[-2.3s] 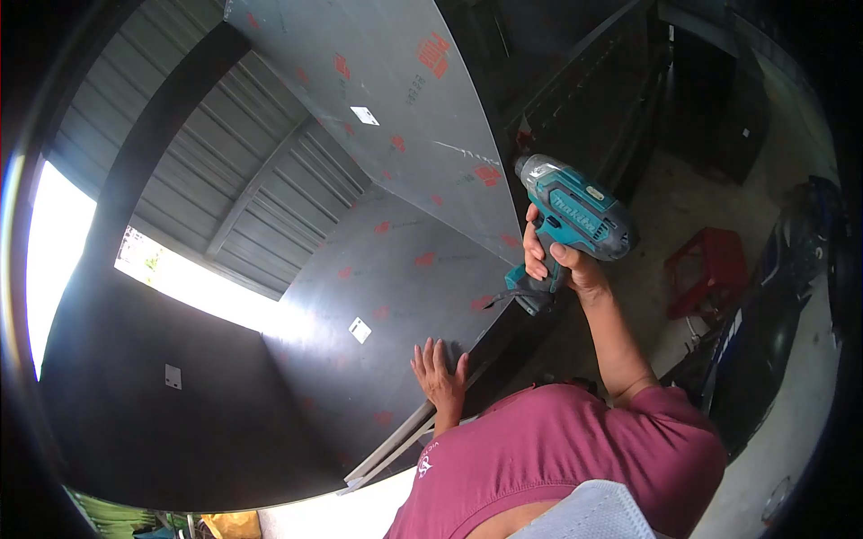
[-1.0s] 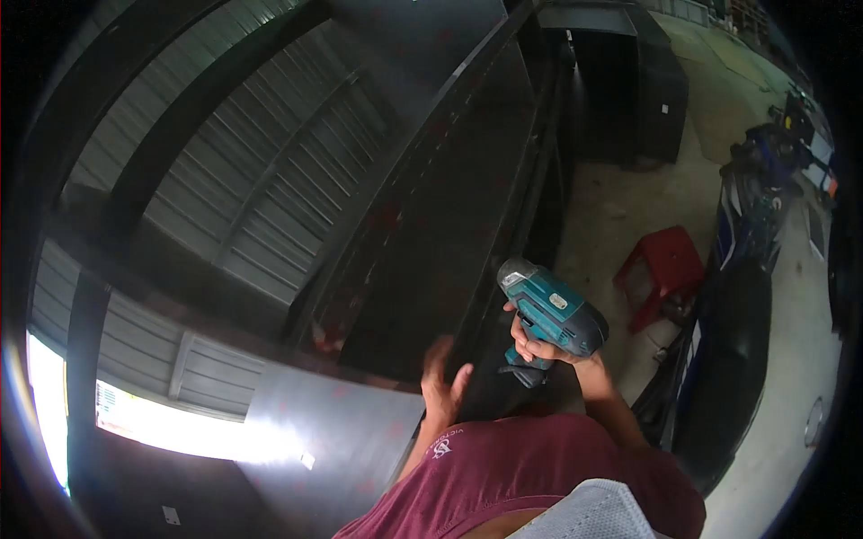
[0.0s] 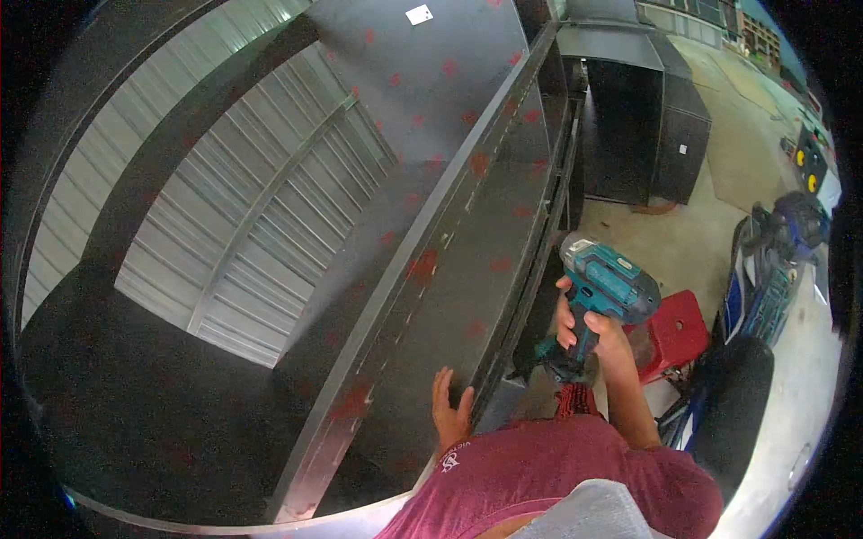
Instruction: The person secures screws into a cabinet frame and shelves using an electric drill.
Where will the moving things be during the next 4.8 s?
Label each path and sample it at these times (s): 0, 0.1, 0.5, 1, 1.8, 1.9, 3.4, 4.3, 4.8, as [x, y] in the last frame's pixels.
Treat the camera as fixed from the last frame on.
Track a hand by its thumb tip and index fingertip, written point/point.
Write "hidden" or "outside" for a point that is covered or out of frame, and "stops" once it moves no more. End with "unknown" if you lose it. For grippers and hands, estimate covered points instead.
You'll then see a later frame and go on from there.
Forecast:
teal cordless drill: [601, 290] [606, 260] [633, 151] [621, 90] [550, 76] [548, 85] [575, 31] stops
left hand: [471, 389]/[452, 371] [484, 365]/[463, 346] [529, 259]/[505, 250] [506, 244]/[490, 249] [465, 242]/[452, 254] [462, 239]/[450, 252] [536, 115]/[525, 120] stops
right hand: [593, 317]/[564, 281] [599, 287]/[569, 255] [632, 170]/[606, 151] [622, 99]/[601, 96] [551, 84]/[534, 84] [547, 89]/[530, 94] [579, 34]/[565, 36] stops

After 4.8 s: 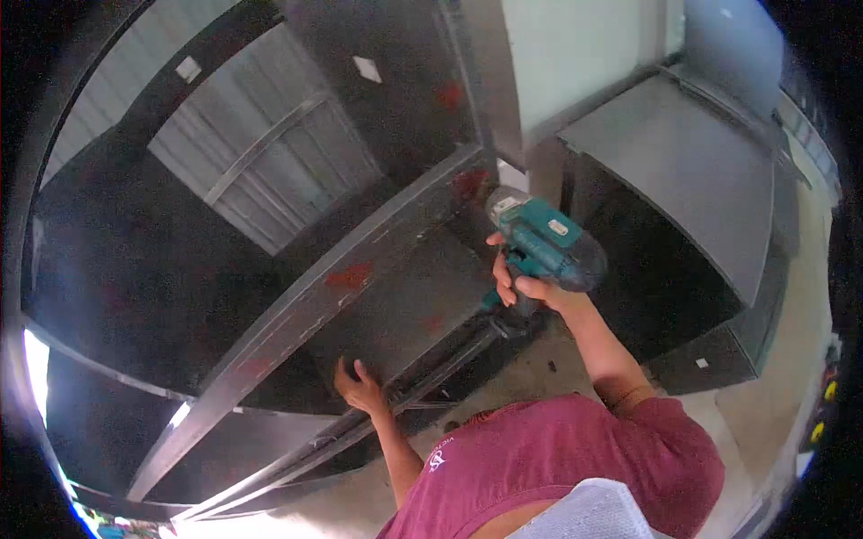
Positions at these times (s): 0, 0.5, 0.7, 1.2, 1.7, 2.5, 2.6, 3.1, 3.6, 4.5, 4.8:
teal cordless drill: [542, 247] [546, 306] [579, 335] [623, 357] [747, 365] [792, 364] [794, 358] [792, 325] [786, 312] [795, 277] [797, 261]
left hand: [359, 360]/[344, 359] [341, 316]/[333, 315] [390, 290]/[390, 280] [507, 340]/[504, 332] [532, 392]/[531, 384] [658, 354]/[651, 352] [681, 351]/[674, 349] [726, 308]/[714, 318] [736, 272]/[720, 281] [736, 274]/[728, 289] [738, 271]/[730, 286]
right hand: [520, 287]/[497, 241] [536, 332]/[549, 290] [568, 352]/[588, 320] [628, 376]/[646, 350] [742, 385]/[754, 363] [789, 375]/[796, 362] [793, 367]/[797, 355] [795, 332]/[790, 332] [793, 318]/[785, 314] [795, 286]/[795, 291] [796, 265]/[796, 270]

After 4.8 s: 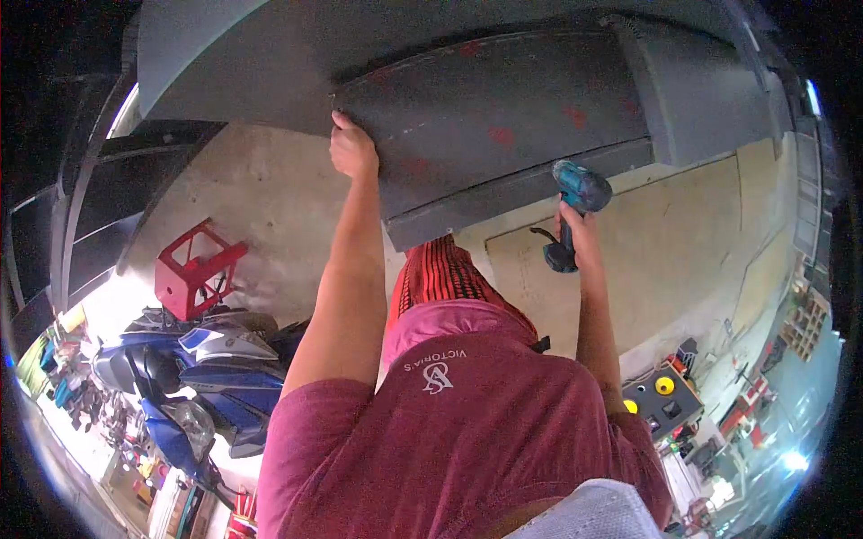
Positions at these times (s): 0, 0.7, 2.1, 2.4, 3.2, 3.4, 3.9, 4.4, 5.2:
teal cordless drill: [577, 199] [575, 194] [341, 120] [448, 99] [560, 70] [559, 71] [562, 73] [606, 202] [643, 215]
left hand: [339, 112]/[346, 128] [325, 121]/[335, 130] [318, 129]/[334, 136] [318, 124]/[332, 132] [321, 126]/[329, 136] [322, 126]/[328, 136] [325, 125]/[326, 134] [308, 135]/[309, 141] [472, 134]/[446, 125]
right hand: [565, 203]/[562, 211] [558, 199]/[557, 210] [341, 135]/[352, 146] [436, 107]/[436, 111] [551, 70]/[543, 74] [552, 73]/[544, 76] [550, 75]/[548, 83] [597, 212]/[587, 214] [634, 223]/[630, 236]

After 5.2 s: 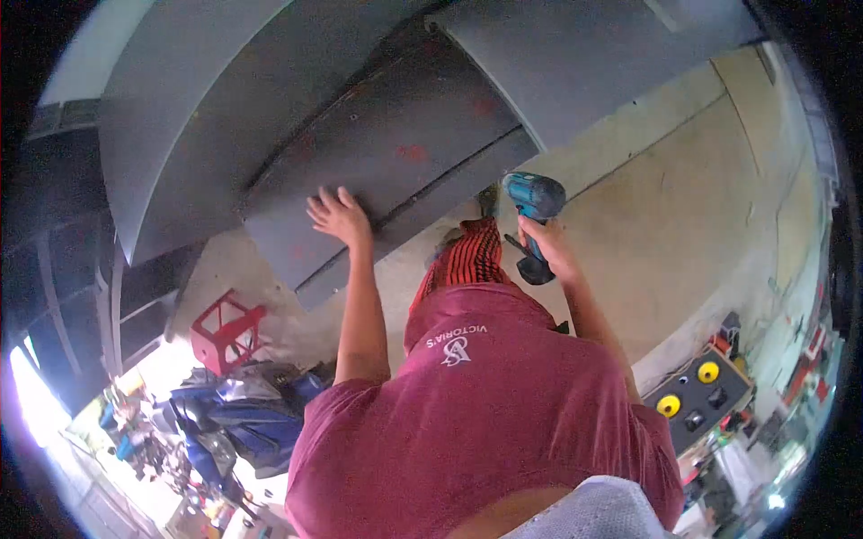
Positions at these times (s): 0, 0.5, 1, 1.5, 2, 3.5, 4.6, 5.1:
teal cordless drill: [534, 208] [533, 186] [539, 183] [637, 208] [689, 168] [775, 93] [759, 48] [756, 40]
left hand: [337, 193]/[317, 192] [358, 185]/[331, 186] [360, 183]/[334, 182] [376, 160]/[351, 161] [622, 52]/[610, 50] [592, 36]/[586, 22] [723, 17]/[717, 7] [728, 17]/[723, 7]
right hand: [522, 220]/[526, 236] [527, 203]/[537, 212] [548, 200]/[547, 192] [640, 230]/[638, 223] [691, 182]/[683, 176] [774, 95]/[771, 97] [757, 47]/[755, 50] [754, 39]/[753, 42]

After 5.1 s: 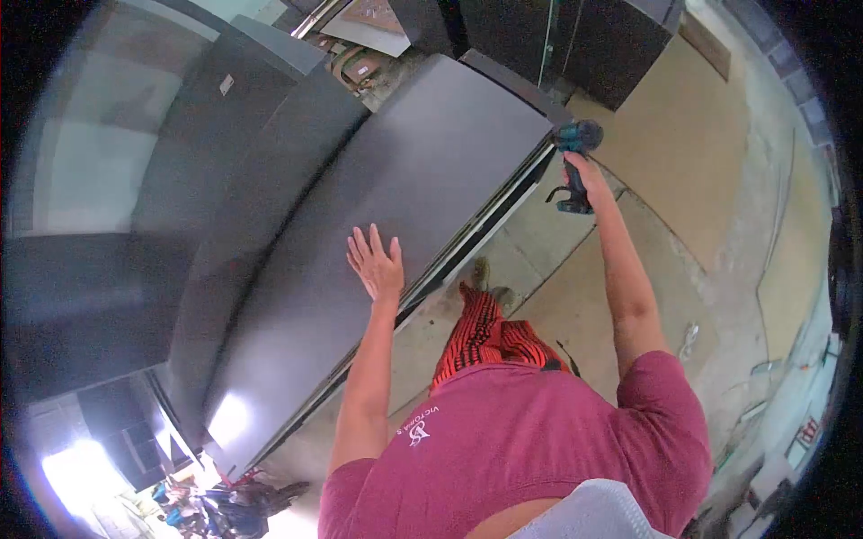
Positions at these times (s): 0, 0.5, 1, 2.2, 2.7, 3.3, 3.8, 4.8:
teal cordless drill: [577, 147] [583, 147] [589, 101] [479, 61] [475, 70] [480, 79] [475, 87] [540, 189]
left hand: [394, 240]/[370, 226] [392, 240]/[371, 226] [383, 231]/[356, 225] [411, 218]/[388, 240] [412, 219]/[389, 242] [411, 231]/[396, 258] [425, 248]/[404, 273] [569, 263]/[554, 259]
right hand: [566, 153]/[566, 164] [576, 155]/[574, 166] [589, 111]/[595, 125] [484, 69]/[491, 73] [480, 76]/[492, 81] [482, 82]/[490, 91] [477, 90]/[479, 92] [571, 191]/[543, 188]

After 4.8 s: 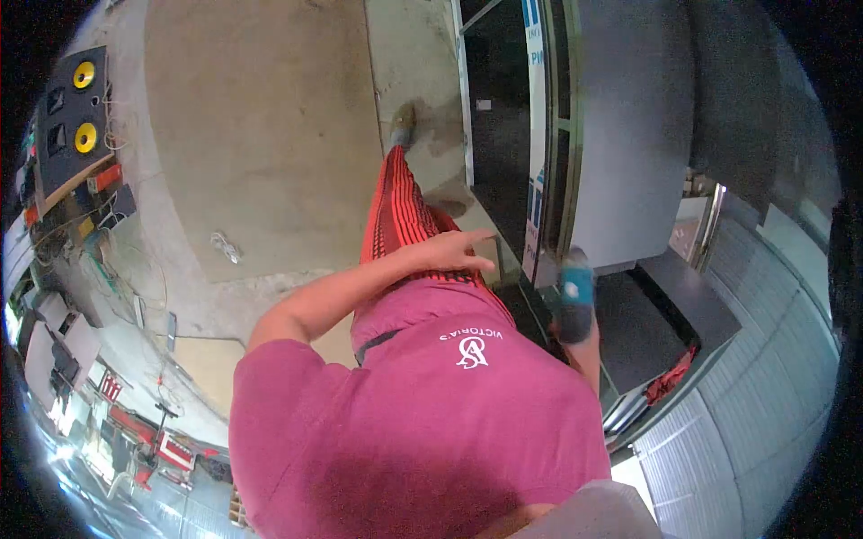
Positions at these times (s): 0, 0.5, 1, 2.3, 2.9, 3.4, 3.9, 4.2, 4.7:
teal cordless drill: [576, 296] [499, 161] [473, 44] outside outside outside outside hidden hidden
left hand: [489, 263]/[487, 239] [490, 154]/[493, 158] [469, 31]/[463, 35] outside outside outside outside unknown
right hand: [556, 321]/[570, 297] [503, 196]/[529, 164] [472, 75]/[509, 46] outside outside outside outside unknown

